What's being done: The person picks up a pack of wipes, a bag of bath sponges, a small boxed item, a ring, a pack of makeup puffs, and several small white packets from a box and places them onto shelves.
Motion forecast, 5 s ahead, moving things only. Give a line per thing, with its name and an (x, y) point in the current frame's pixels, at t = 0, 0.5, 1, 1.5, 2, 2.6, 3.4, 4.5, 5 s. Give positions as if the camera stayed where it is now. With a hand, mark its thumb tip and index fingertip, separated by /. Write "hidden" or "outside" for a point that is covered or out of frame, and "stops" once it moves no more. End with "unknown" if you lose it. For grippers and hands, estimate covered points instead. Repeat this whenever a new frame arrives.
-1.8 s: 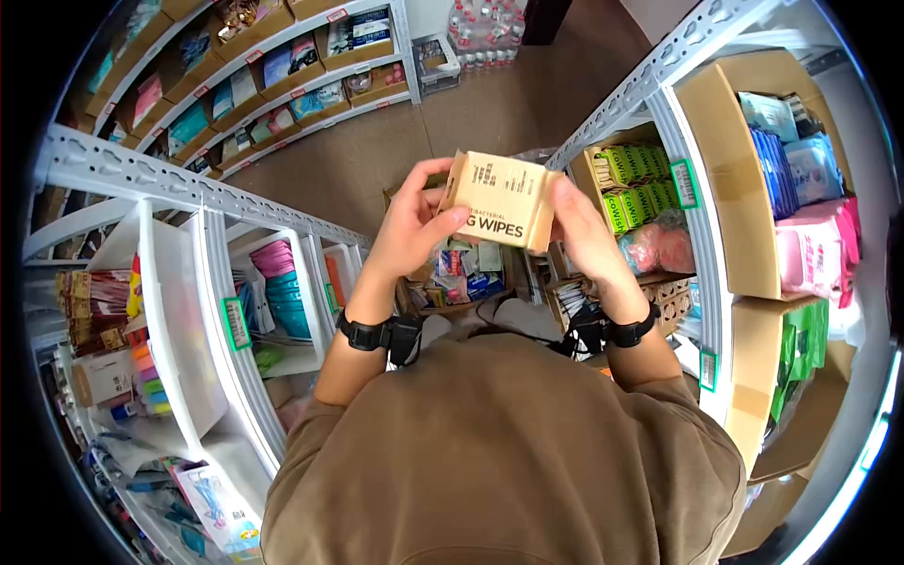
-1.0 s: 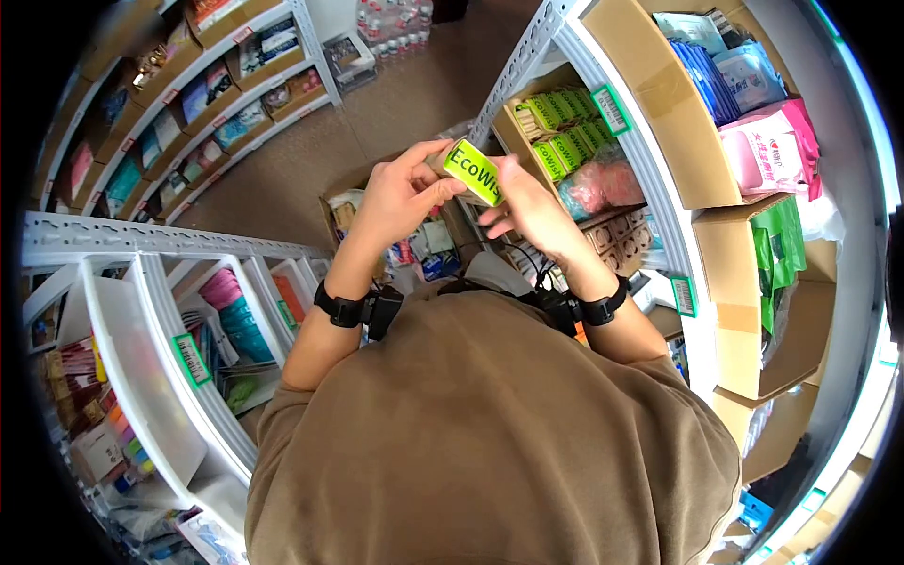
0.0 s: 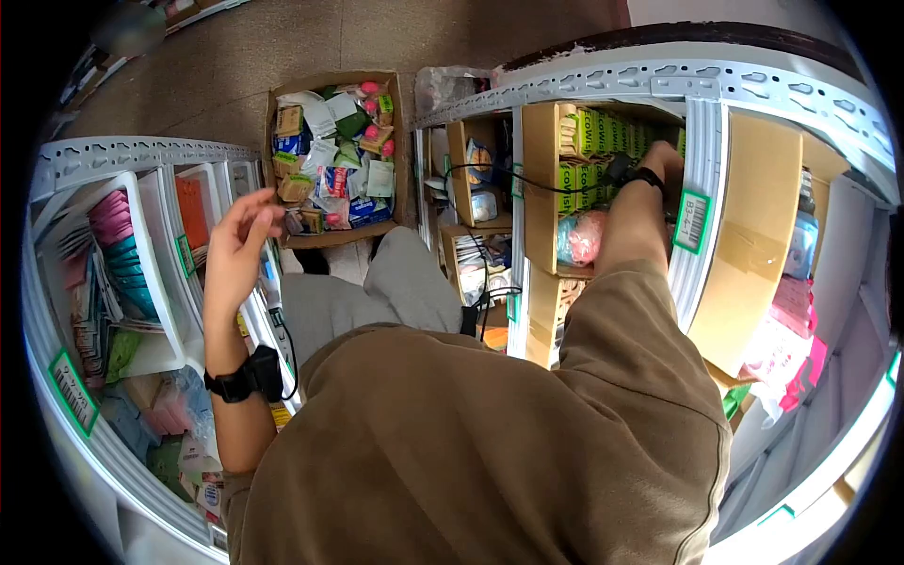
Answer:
blue makeup puff packet: hidden hidden hidden hidden hidden (329, 206) (380, 214) (396, 244) (398, 255)
frosted packet with purple puff: hidden hidden hidden hidden hidden (321, 219) (450, 344) (459, 275) (423, 268)
left hand: (268, 208)/(271, 190) (257, 230)/(258, 213) (236, 262)/(236, 245) (284, 206)/(278, 201) (303, 210)/(305, 209) (307, 209)/(304, 207) (331, 339)/(336, 258) (399, 274)/(394, 240) (396, 276)/(389, 249)
right hand: (663, 146)/(674, 160) (674, 159)/(679, 153) (674, 127)/(677, 123) (442, 159)/(449, 147) (390, 222)/(393, 213) (393, 217)/(396, 206) (489, 339)/(476, 311) (482, 282)/(473, 279) (435, 276)/(434, 276)

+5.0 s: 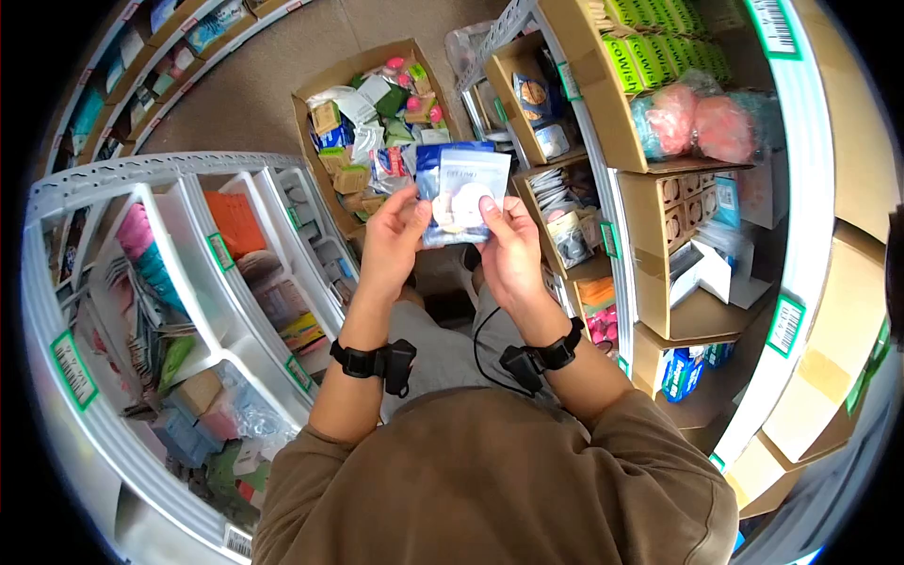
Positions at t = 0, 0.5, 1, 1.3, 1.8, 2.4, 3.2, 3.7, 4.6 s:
blue makeup puff packet: (441, 186) (480, 184) (512, 201) (520, 203) (562, 208) (589, 196) stops
frosted packet with purple puff: (472, 191) (457, 196) (458, 206) (459, 205) (513, 205) (534, 219) (577, 223) (581, 213) hidden
left hand: (438, 207)/(428, 182) (453, 209)/(447, 186) (445, 215)/(452, 218) (454, 216)/(460, 218) (501, 204)/(502, 204) (519, 218)/(521, 213) (523, 225)/(526, 217) (509, 218)/(510, 215) (414, 204)/(414, 204)
right hand: (488, 194)/(489, 197) (513, 188)/(498, 190) (515, 224)/(513, 230) (530, 217)/(527, 221) (567, 222)/(565, 225) (597, 201)/(599, 208) (579, 219)/(575, 211) (571, 207)/(576, 195) (429, 138)/(429, 134)

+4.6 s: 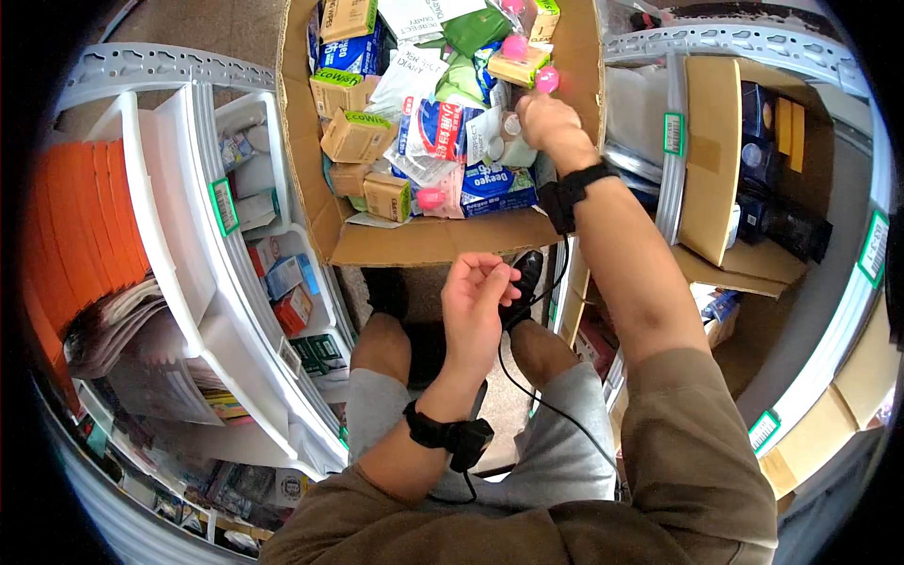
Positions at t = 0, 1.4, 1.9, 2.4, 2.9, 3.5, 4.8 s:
pale green packet with peach puff: (523, 141) (661, 380) (648, 377) (628, 390) (611, 468) (654, 447) (661, 427)
left hand: (501, 263)/(499, 261) (668, 369)/(664, 363) (650, 380)/(653, 369) (634, 412)/(649, 384) (612, 480)/(625, 471) (640, 441)/(644, 438) (648, 462)/(664, 450)
right hand: (532, 118)/(528, 111) (671, 404)/(679, 386) (676, 396)/(681, 384) (646, 408)/(645, 408) (611, 483)/(621, 474) (650, 463)/(656, 460) (652, 423)/(661, 414)

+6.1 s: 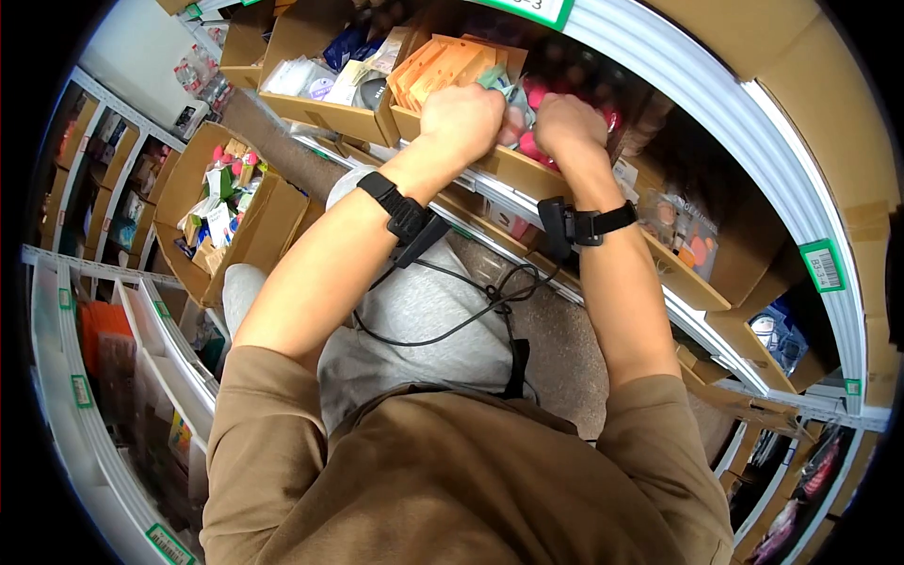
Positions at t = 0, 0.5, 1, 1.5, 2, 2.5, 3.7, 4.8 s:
left hand: (494, 120)/(485, 116) (509, 111)/(501, 74) (472, 103)/(458, 95) (436, 118)/(416, 114) (192, 162)/(192, 164) (158, 212)/(156, 216) (156, 219)/(152, 224) (173, 201)/(169, 205)
right hand: (547, 121)/(546, 115) (563, 103)/(578, 77) (539, 137)/(553, 117) (512, 108)/(529, 89) (164, 156)/(170, 150) (187, 220)/(187, 212) (208, 257)/(213, 252) (215, 166)/(212, 167)

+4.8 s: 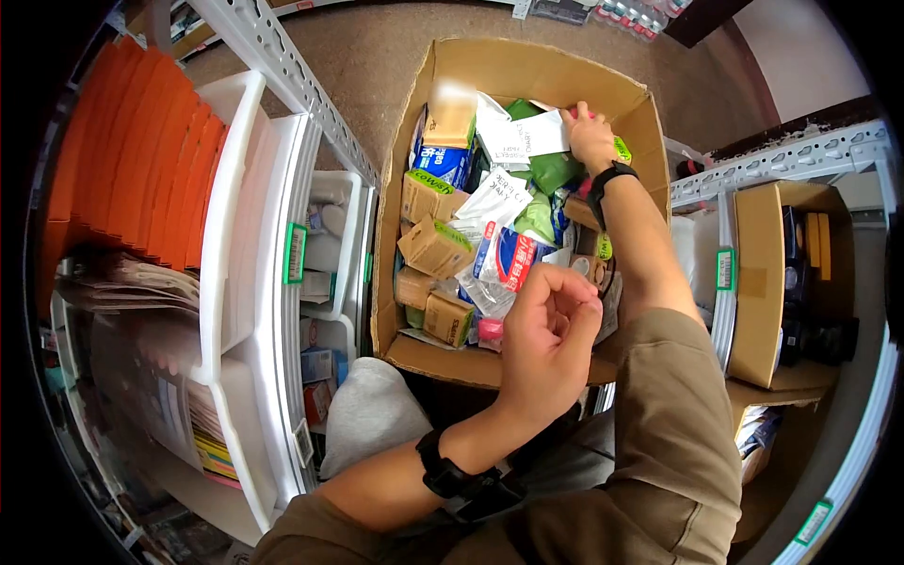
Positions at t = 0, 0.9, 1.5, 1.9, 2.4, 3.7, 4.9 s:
wrapped pink makeup sponge: (582, 116) hidden hidden hidden (683, 304) outside hidden
wrapped pink makeup sponge: (608, 258) (608, 258) (615, 273) (611, 279) hidden hidden outside
left hand: (594, 300)/(584, 293) (626, 332)/(618, 326) (584, 285)/(571, 280) (508, 248)/(492, 233) (638, 335)/(615, 291) outside outside/(473, 562)
right hand: (572, 125)/(564, 112) (573, 216)/(581, 174) (602, 254)/(588, 220) (613, 260)/(601, 242) (652, 351)/(651, 294) outside (559, 345)/(568, 313)

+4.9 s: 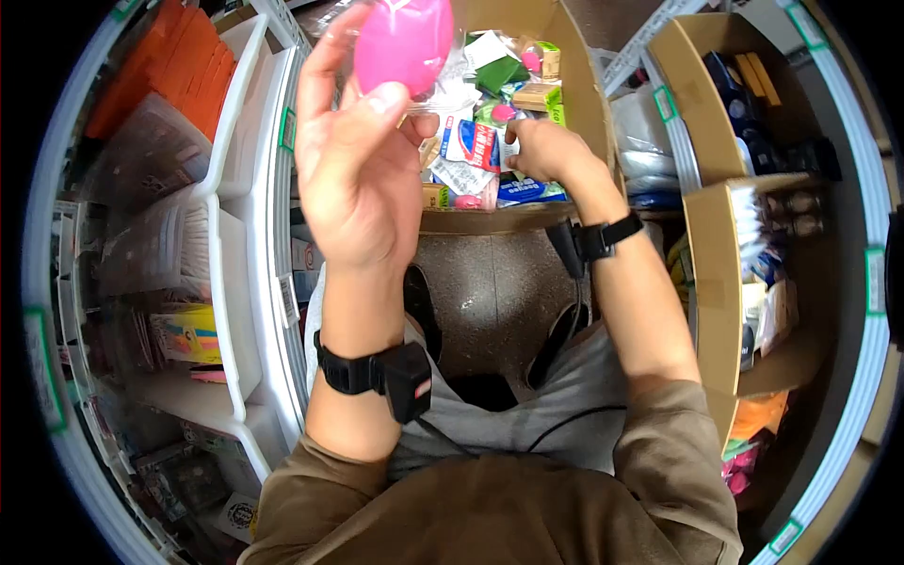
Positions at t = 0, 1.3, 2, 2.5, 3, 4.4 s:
wrapped pink makeup sponge: (404, 42) (407, 30) (779, 466) (761, 487) hidden hidden
wrapped pink makeup sponge: (468, 202) (468, 202) hidden hidden (516, 134) (734, 495)
left hand: (374, 84)/(363, 7) (417, 66)/(386, 34) (561, 146)/(548, 143) (484, 202)/(477, 194) (517, 150)/(507, 133) (494, 207)/(491, 184)
right hand: (514, 162)/(516, 138) (503, 150)/(485, 116) (745, 465)/(772, 441) (735, 475)/(742, 473) (755, 457)/(758, 453) (730, 492)/(742, 486)

